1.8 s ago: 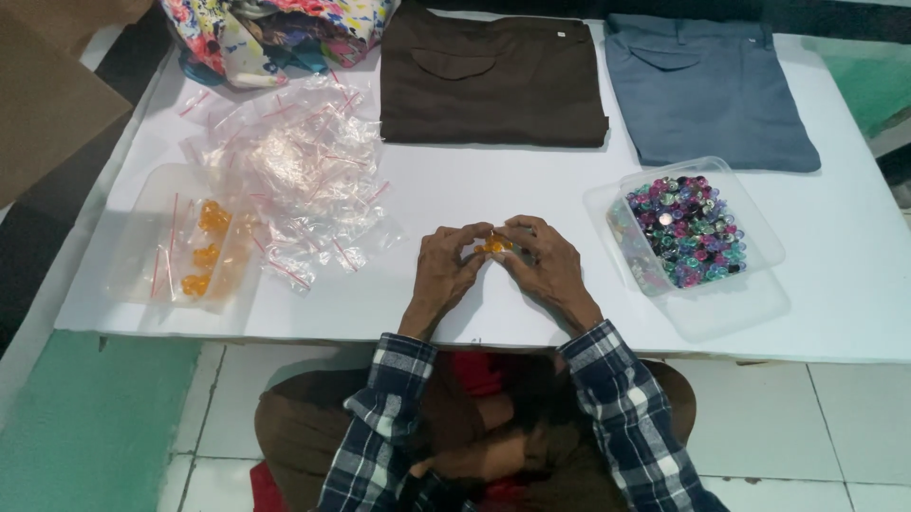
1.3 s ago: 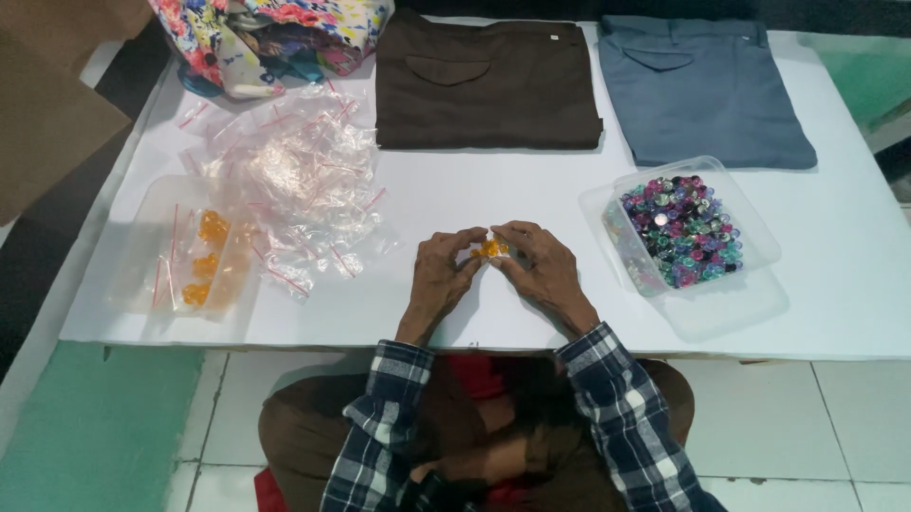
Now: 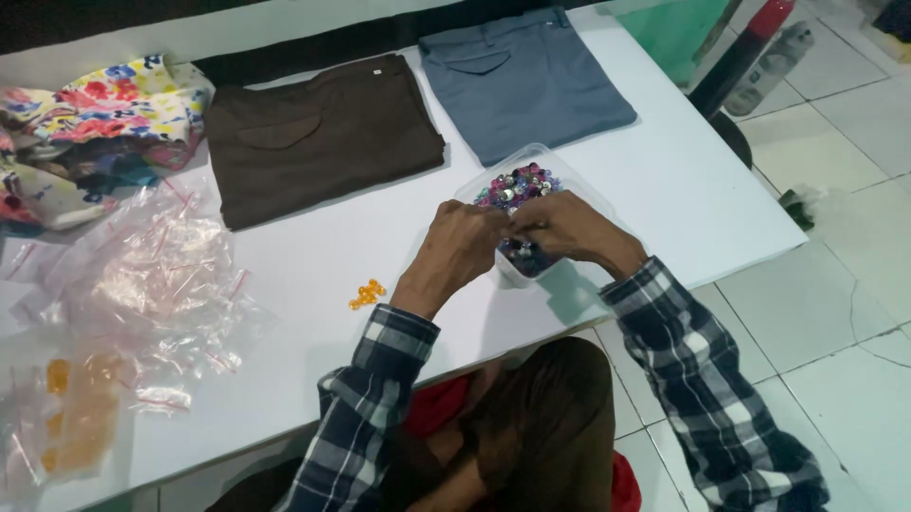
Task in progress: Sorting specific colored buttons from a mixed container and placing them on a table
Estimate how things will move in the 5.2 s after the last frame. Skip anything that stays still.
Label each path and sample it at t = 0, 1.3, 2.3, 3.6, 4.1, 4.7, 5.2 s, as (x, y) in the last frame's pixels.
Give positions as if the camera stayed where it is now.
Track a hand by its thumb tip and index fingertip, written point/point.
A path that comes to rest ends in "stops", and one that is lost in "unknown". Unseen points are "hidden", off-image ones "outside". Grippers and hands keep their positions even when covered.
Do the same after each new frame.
left hand: (494, 234)/(506, 231) (478, 225)/(495, 217) (494, 237)/(494, 225) (523, 209)/(529, 195) (514, 212)/(520, 195) (517, 214)/(521, 198) (506, 200)/(511, 188)
right hand: (524, 233)/(506, 234) (532, 234)/(535, 238) (539, 235)/(542, 234) (552, 204)/(536, 199) (531, 212)/(527, 190) (535, 213)/(530, 191) (527, 248)/(523, 242)

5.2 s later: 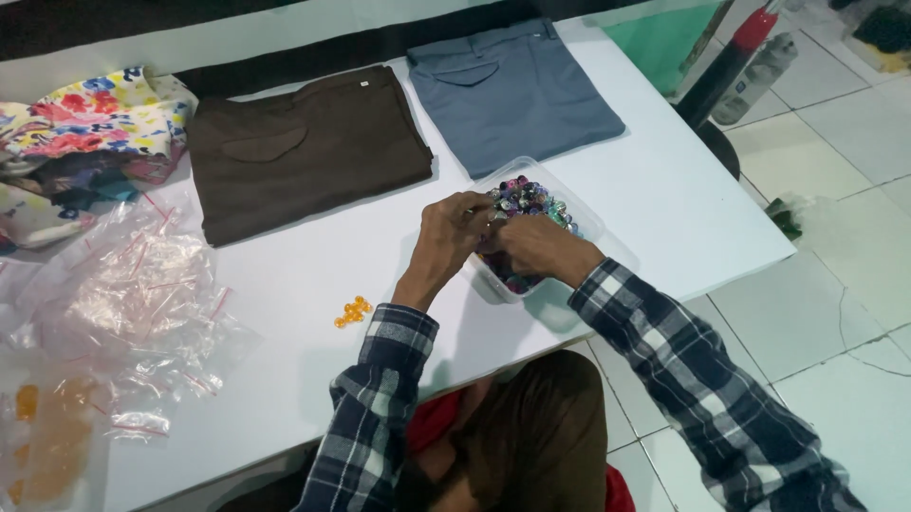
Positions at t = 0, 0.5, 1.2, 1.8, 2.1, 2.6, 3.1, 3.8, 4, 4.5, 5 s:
small bunch of orange buttons: (353, 311) (353, 311) (353, 311) (353, 311) (353, 311) (353, 311) (337, 316) (333, 318) (327, 324) (309, 338) (309, 338)
single orange button: hidden hidden hidden (423, 240) (343, 322) (343, 327) hidden hidden hidden hidden hidden
single orange button: hidden hidden (531, 204) (472, 235) (383, 323) (353, 325) hidden hidden hidden hidden hidden
left hand: (490, 214)/(495, 201) (484, 215)/(494, 201) (493, 226)/(501, 213) (428, 246)/(423, 232) (344, 331)/(335, 324) (340, 337)/(338, 329) (336, 336)/(322, 317) (333, 336)/(332, 317) (330, 337)/(328, 315) (314, 342)/(311, 324) (240, 358)/(205, 341)
right hand: (514, 261)/(509, 254) (522, 230)/(510, 227) (529, 211)/(517, 193) (463, 247)/(455, 222) (385, 327)/(373, 311) (354, 331)/(352, 319) (345, 326)/(353, 283) (347, 329)/(346, 297) (339, 329)/(343, 289) (327, 342)/(332, 295) (285, 369)/(237, 357)

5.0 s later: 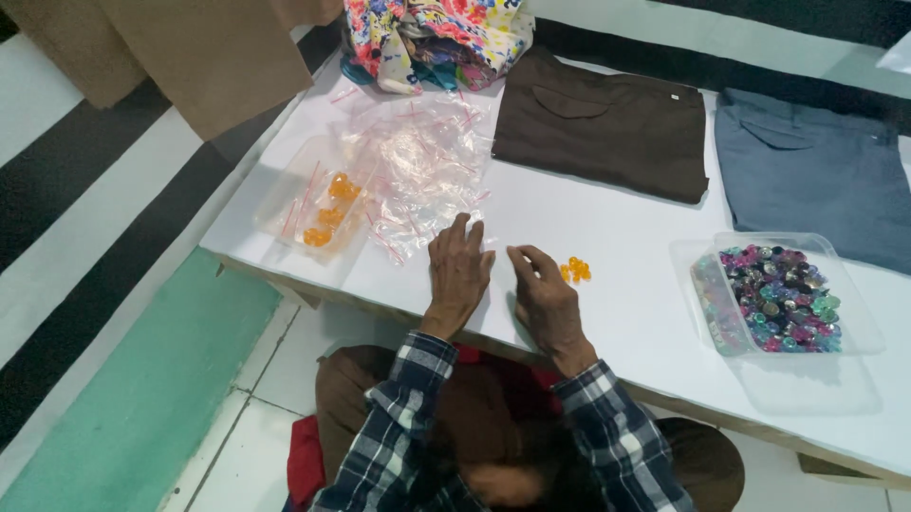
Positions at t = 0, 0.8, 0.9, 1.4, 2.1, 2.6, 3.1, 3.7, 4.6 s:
small clear zip bag: (467, 220) (474, 248) (478, 255) (521, 270) (549, 282) (560, 282) (553, 286) (555, 305) (555, 324)
left hand: (490, 253)/(481, 225) (454, 232)/(460, 224) (456, 235)/(461, 235) (505, 259)/(488, 259) (534, 290)/(537, 292) (538, 298)/(535, 286) (533, 297)/(536, 294) (547, 323)/(554, 312) (547, 331)/(567, 317)
right hand: (521, 282)/(507, 250) (486, 260)/(496, 240) (490, 264)/(498, 256) (525, 286)/(524, 284) (550, 305)/(546, 295) (554, 303)/(575, 300) (574, 315)/(548, 299) (593, 326)/(571, 316) (581, 337)/(561, 329)

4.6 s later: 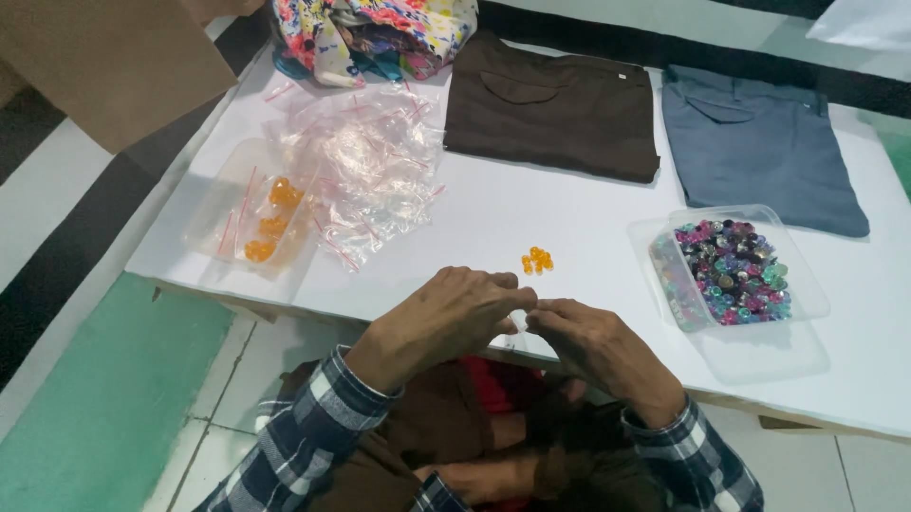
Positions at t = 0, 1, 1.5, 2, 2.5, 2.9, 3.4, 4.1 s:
small clear zip bag: (518, 319) (500, 275) (507, 272) (510, 272) (486, 271) (498, 272) stops
left hand: (510, 328)/(530, 311) (484, 272)/(484, 271) (495, 266)/(502, 259) (505, 267)/(503, 264) (484, 259)/(484, 256) (494, 263)/(495, 260) (497, 262)/(494, 259) (486, 259)/(487, 255)
right hand: (546, 329)/(525, 323) (552, 270)/(548, 245) (557, 267)/(555, 258) (534, 260)/(518, 244) (560, 259)/(538, 244) (561, 260)/(552, 258) (521, 256)/(518, 238) (538, 271)/(536, 257)

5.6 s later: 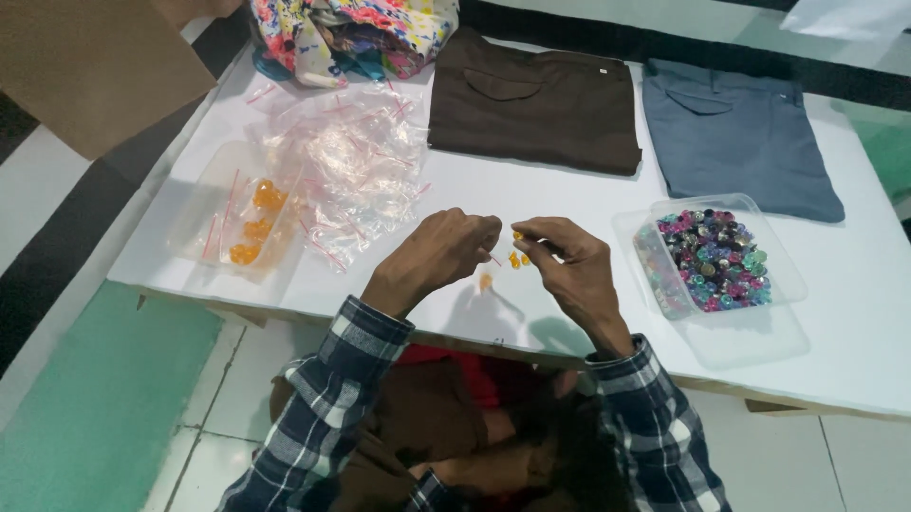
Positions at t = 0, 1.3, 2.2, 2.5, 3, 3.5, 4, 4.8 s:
small bunch of orange buttons: (518, 260) (477, 281) (474, 276) (476, 275) (483, 280) (507, 274) (497, 290) (457, 298)
small clear zip bag: (488, 269) (482, 269) (476, 264) (478, 263) (484, 268) (506, 266) (499, 279) (461, 286)
left hand: (484, 256)/(482, 253) (476, 256)/(477, 253) (469, 252)/(469, 246) (467, 252)/(468, 245) (476, 259)/(477, 251) (493, 269)/(499, 246) (504, 277)/(495, 267) (470, 273)/(472, 269)
right hand: (518, 244)/(515, 226) (525, 247)/(530, 230) (514, 290)/(512, 275) (511, 326)/(507, 322) (495, 256)/(499, 227) (519, 265)/(515, 248) (522, 266)/(524, 247) (472, 268)/(469, 265)

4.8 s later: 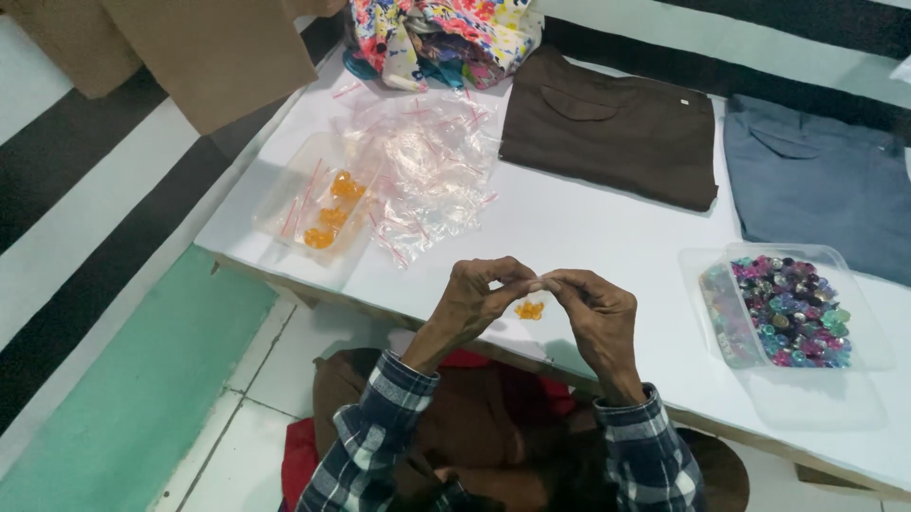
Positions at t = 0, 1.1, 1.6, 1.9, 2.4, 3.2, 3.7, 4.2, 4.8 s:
small bunch of orange buttons: (530, 310) (324, 215) (331, 223) (333, 224) (329, 225) (336, 212) (336, 212) (336, 212) hidden
small clear zip bag: (532, 299) (319, 205) (330, 219) (332, 220) (329, 221) (329, 205) (329, 205) (329, 205) hidden
left hand: (543, 287)/(545, 283) (297, 183)/(286, 177) (332, 205)/(333, 194) (333, 223)/(341, 195) (324, 208)/(340, 182) (589, 212)/(603, 203) (736, 276)/(771, 273) (742, 276)/(752, 279) (748, 274)/(765, 271)
right hand: (545, 282)/(543, 278) (333, 193)/(336, 160) (333, 217)/(340, 218) (335, 217)/(345, 223) (330, 215)/(332, 197) (698, 239)/(693, 224) (750, 304)/(749, 295) (768, 321)/(767, 315) (728, 326)/(732, 322)

